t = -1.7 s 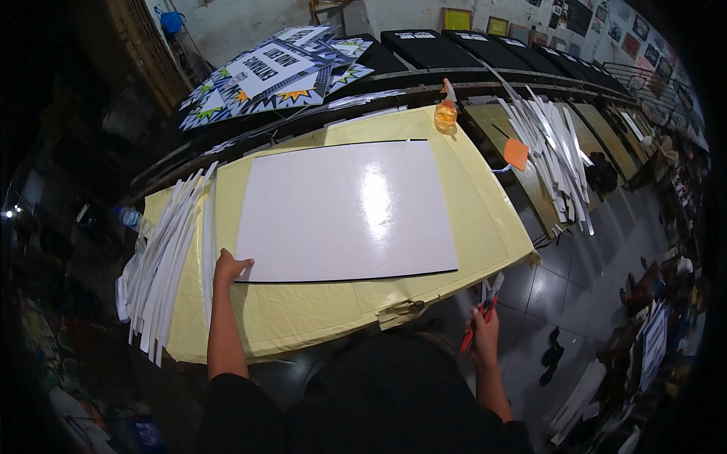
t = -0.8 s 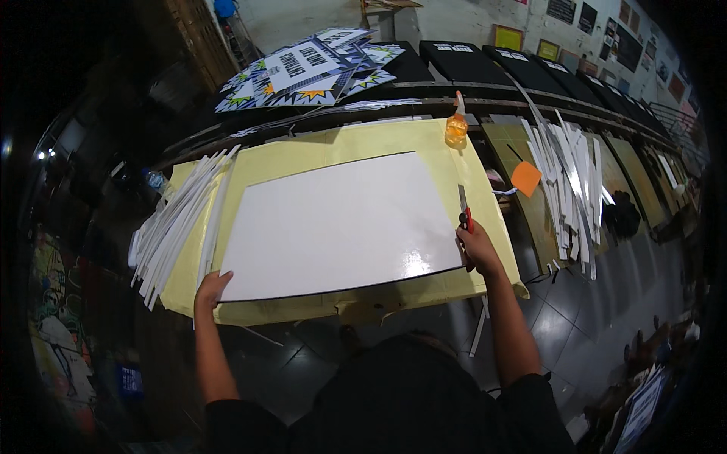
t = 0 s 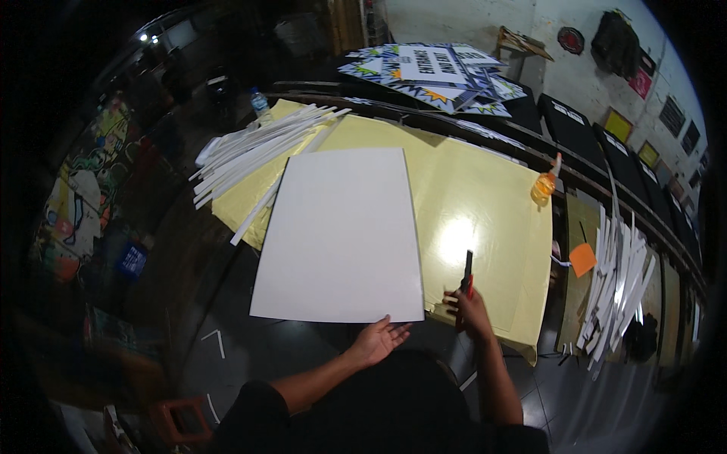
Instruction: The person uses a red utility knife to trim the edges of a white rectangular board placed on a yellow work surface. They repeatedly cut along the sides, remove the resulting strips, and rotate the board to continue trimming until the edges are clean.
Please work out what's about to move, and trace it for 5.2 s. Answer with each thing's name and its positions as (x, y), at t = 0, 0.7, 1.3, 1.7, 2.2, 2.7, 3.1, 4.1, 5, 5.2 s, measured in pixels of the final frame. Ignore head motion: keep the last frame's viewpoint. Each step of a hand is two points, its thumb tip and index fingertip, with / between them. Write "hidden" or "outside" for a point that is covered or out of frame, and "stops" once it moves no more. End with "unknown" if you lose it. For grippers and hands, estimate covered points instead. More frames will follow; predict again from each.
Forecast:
white rectangular board: (341, 233) (388, 229) (396, 227) (392, 229) (385, 238) (382, 241) (374, 241) stops
red utility knife: (467, 281) (501, 245) (506, 253) (487, 263) (502, 253) (452, 160) (399, 142) (389, 143) (432, 184) (451, 201)
left hand: (389, 315)/(400, 314) (403, 253)/(400, 226) (425, 270)/(411, 232) (421, 272)/(403, 235) (403, 237)/(390, 212) (388, 185)/(377, 163) (384, 189)/(374, 165) (384, 190)/(375, 165) (379, 189)/(372, 163) (379, 187)/(372, 163)
right hand: (457, 291)/(456, 287) (489, 258)/(499, 255) (500, 258)/(506, 257) (482, 274)/(491, 265) (500, 264)/(504, 258) (459, 172)/(454, 162) (403, 146)/(403, 145) (393, 148)/(393, 150) (445, 197)/(439, 185) (465, 218)/(457, 201)

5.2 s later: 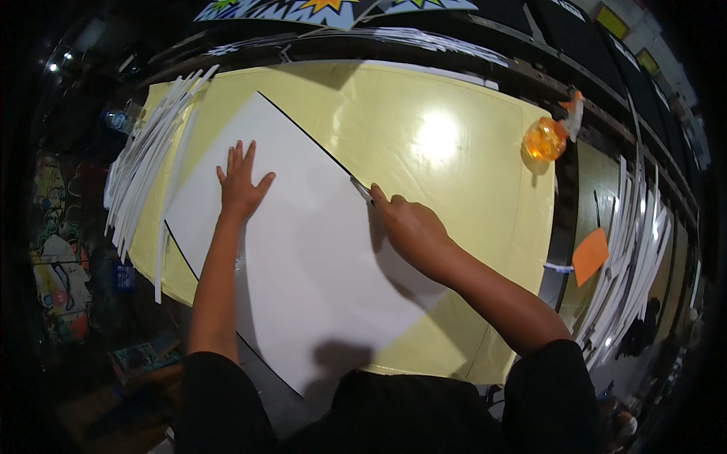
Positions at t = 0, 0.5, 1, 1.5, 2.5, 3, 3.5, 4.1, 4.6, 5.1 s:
red utility knife: (370, 195) (472, 309) (396, 191) (269, 101) (299, 135) (404, 234) (489, 313) (590, 286) (587, 320) (587, 320)
right hand: (397, 223)/(383, 191) (486, 337)/(476, 302) (413, 212)/(398, 180) (281, 108)/(285, 103) (317, 148)/(319, 142) (425, 260)/(415, 226) (500, 339)/(494, 305) (579, 300)/(591, 285) (450, 270)/(454, 267) (460, 260)/(461, 258)

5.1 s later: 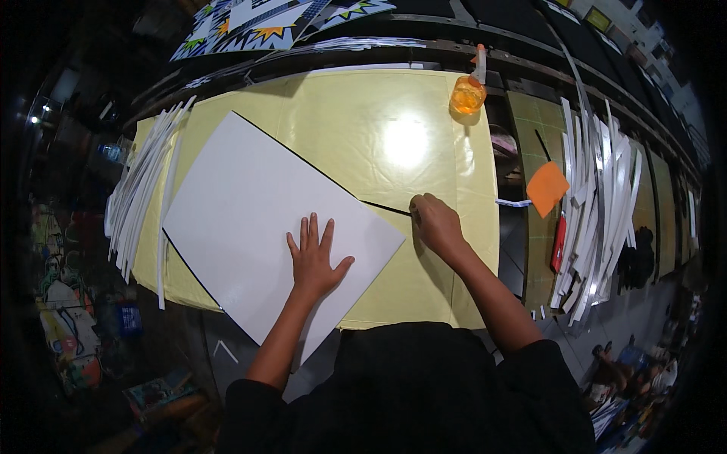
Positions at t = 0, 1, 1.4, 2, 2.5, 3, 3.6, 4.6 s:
thin black trim strip: (366, 202) (336, 175) (289, 88) (281, 92) (264, 17) (501, 185) (535, 318) hidden
left hand: (350, 260)/(329, 222) (352, 260)/(330, 222) (352, 260)/(330, 222) (295, 157)/(266, 138) unknown
right hand: (417, 213)/(417, 212) (377, 135)/(374, 134) (321, 25)/(325, 25) (294, 44)/(302, 42) outside (540, 280)/(536, 268) (527, 324)/(531, 317) (536, 270)/(538, 272)

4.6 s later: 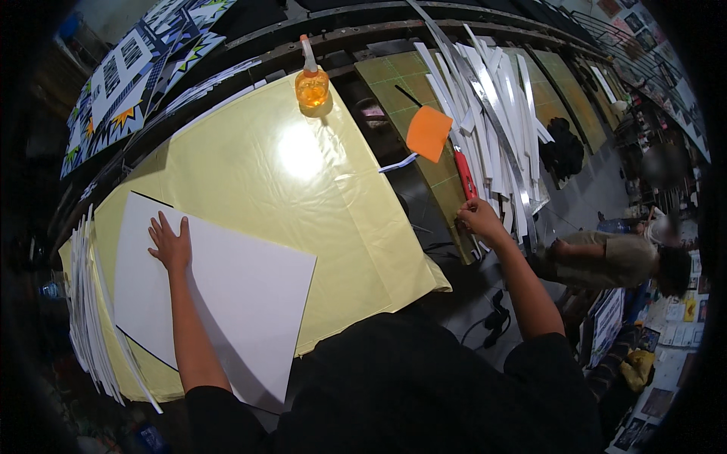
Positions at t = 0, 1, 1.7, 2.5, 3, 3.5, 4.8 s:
red utility knife: (465, 175) (463, 164) (246, 167) (141, 195) (141, 199) (171, 210) (143, 199)
right hand: (458, 210)/(461, 211) (466, 174)/(470, 159) (269, 181)/(259, 164) (154, 202)/(149, 191) (156, 212)/(151, 198) (190, 224)/(183, 209) (160, 212)/(153, 197)

